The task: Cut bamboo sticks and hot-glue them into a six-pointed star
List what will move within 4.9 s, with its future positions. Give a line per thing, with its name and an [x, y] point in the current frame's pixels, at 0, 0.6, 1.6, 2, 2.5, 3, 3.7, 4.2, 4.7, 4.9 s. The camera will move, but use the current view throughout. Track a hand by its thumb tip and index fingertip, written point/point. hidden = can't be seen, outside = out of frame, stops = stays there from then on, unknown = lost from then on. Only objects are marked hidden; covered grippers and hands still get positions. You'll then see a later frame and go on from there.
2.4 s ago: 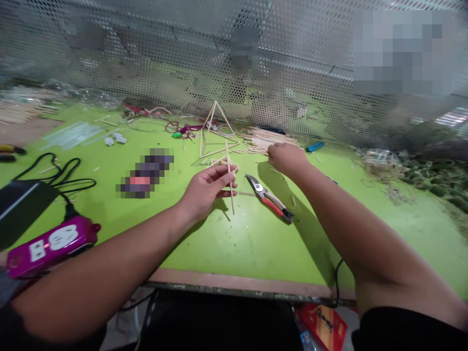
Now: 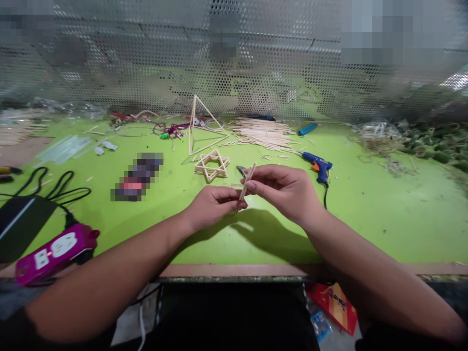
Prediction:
thin bamboo stick: [245, 187] [243, 194] [244, 191] [243, 192] [220, 171] [231, 186] [237, 215] [238, 211] [238, 217] [235, 205]
thin bamboo stick: [248, 184] [247, 190] [247, 189] [246, 190] [223, 170] [234, 184] [240, 212] [240, 210] [240, 216] [237, 203]
left hand: [248, 205]/[249, 203] [250, 203]/[254, 196] [252, 206]/[258, 203] [252, 204]/[255, 205] [231, 177]/[232, 177] [241, 193]/[245, 193] [242, 224]/[250, 229] [243, 222]/[249, 223] [243, 226]/[249, 226] [245, 210]/[248, 209]
right hand: [246, 185]/[245, 179] [243, 186]/[243, 187] [244, 189]/[242, 184] [248, 186]/[245, 176] [283, 155]/[283, 150] [258, 176]/[254, 176] [245, 207]/[240, 203] [250, 185]/[248, 183] [265, 169]/[260, 165] [272, 159]/[267, 155]

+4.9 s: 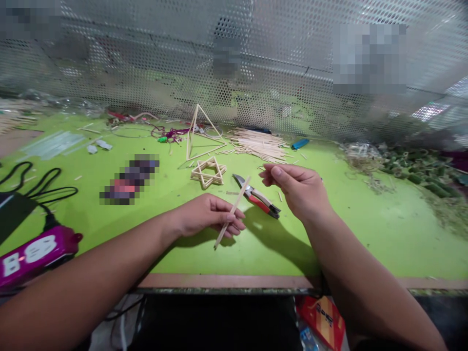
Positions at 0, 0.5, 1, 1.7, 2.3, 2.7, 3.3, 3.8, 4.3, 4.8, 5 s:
pruning shears with orange-red handles: [255, 196] [255, 196] [255, 196] [255, 196] [254, 197] [266, 186] [272, 184] [270, 188] [270, 187] [263, 191] [263, 191]
thin bamboo stick: [230, 214] [224, 191] [231, 194] [235, 198] [229, 196] [221, 188] [223, 188] [226, 187] [221, 181] stops
thin bamboo stick: [233, 213] [227, 190] [233, 192] [237, 196] [231, 195] [223, 186] [225, 186] [228, 185] [225, 179] stops
left hand: [241, 219]/[242, 219] [235, 197]/[234, 192] [241, 204]/[239, 198] [245, 213]/[241, 206] [241, 209]/[238, 205] [232, 194]/[230, 190] [236, 197]/[232, 195] [233, 196]/[231, 194] [228, 185]/[227, 186] stops
right hand: [268, 172]/[264, 168] [267, 207]/[262, 204] [243, 191]/[239, 187] [234, 201]/[233, 207] [260, 205]/[262, 206] [272, 195]/[275, 195] [277, 194]/[267, 193] [274, 199]/[267, 201] [269, 197]/[266, 199] [260, 201]/[264, 201] [261, 202]/[266, 202]

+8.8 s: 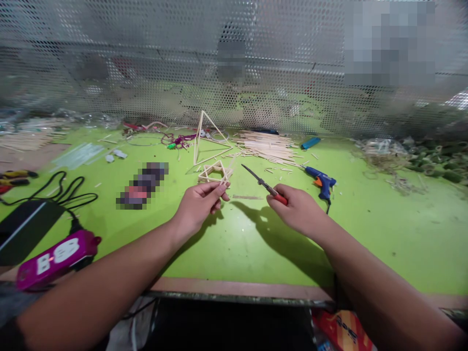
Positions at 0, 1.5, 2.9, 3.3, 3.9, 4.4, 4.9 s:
thin bamboo stick: [222, 182] [219, 184] [224, 189] [225, 189] [224, 208] [240, 204] [240, 204]
left hand: [231, 186]/[230, 187] [228, 190]/[227, 193] [236, 192]/[234, 186] [235, 191]/[225, 193] [231, 190]/[227, 188] [233, 192]/[227, 191] [236, 196]/[228, 194]
right hand: [270, 199]/[278, 206] [270, 197]/[272, 198] [270, 191]/[286, 192] [267, 190]/[286, 204] [266, 198]/[266, 201] [263, 198]/[263, 200] [262, 200]/[263, 203]

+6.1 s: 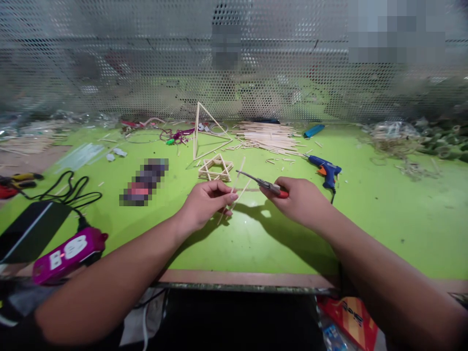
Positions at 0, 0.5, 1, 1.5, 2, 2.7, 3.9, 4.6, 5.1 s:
pruning shears with orange-red handles: [271, 187] [271, 185] [273, 182] [270, 184] [269, 184] [266, 184] [273, 178] [275, 182] [276, 183]
thin bamboo stick: [232, 191] [228, 195] [226, 193] [230, 200] [231, 203] [230, 209] [226, 190] [227, 176] [235, 186]
left hand: [243, 197]/[230, 196] [241, 196]/[229, 195] [238, 189]/[232, 189] [241, 193]/[234, 194] [241, 195]/[236, 197] [241, 195]/[234, 198] [234, 184]/[231, 185] [234, 185]/[230, 178] [242, 195]/[237, 189]
right hand: [263, 190]/[281, 201] [263, 188]/[282, 199] [262, 187]/[280, 193] [260, 188]/[276, 187] [259, 189]/[275, 188] [256, 190]/[269, 185] [262, 181]/[278, 188] [277, 194]/[277, 192] [279, 194]/[283, 193]

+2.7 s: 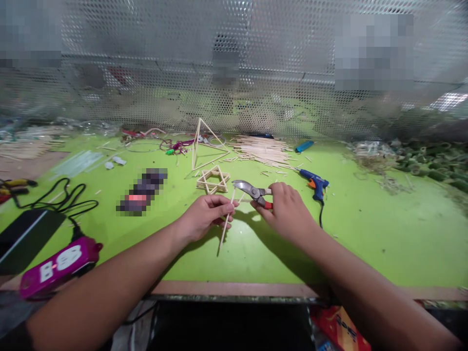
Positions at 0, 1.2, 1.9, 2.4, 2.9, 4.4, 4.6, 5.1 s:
pruning shears with orange-red handles: [261, 196] [268, 190] [270, 194] [270, 195] [270, 196] [267, 187] [262, 184] [260, 190]
thin bamboo stick: [227, 219] [225, 201] [225, 188] [232, 197] [232, 199] [229, 201] [228, 201] [232, 209]
left hand: [238, 207]/[231, 209] [232, 196]/[228, 196] [232, 196]/[227, 190] [239, 206]/[234, 200] [240, 207]/[235, 202] [234, 205]/[236, 196] [234, 203]/[236, 199] [243, 210]/[238, 216]
right hand: [252, 201]/[264, 197] [258, 193]/[272, 200] [271, 206]/[271, 204] [273, 206]/[277, 205] [273, 207]/[276, 206] [268, 200]/[269, 197] [264, 195]/[269, 194] [259, 196]/[270, 198]

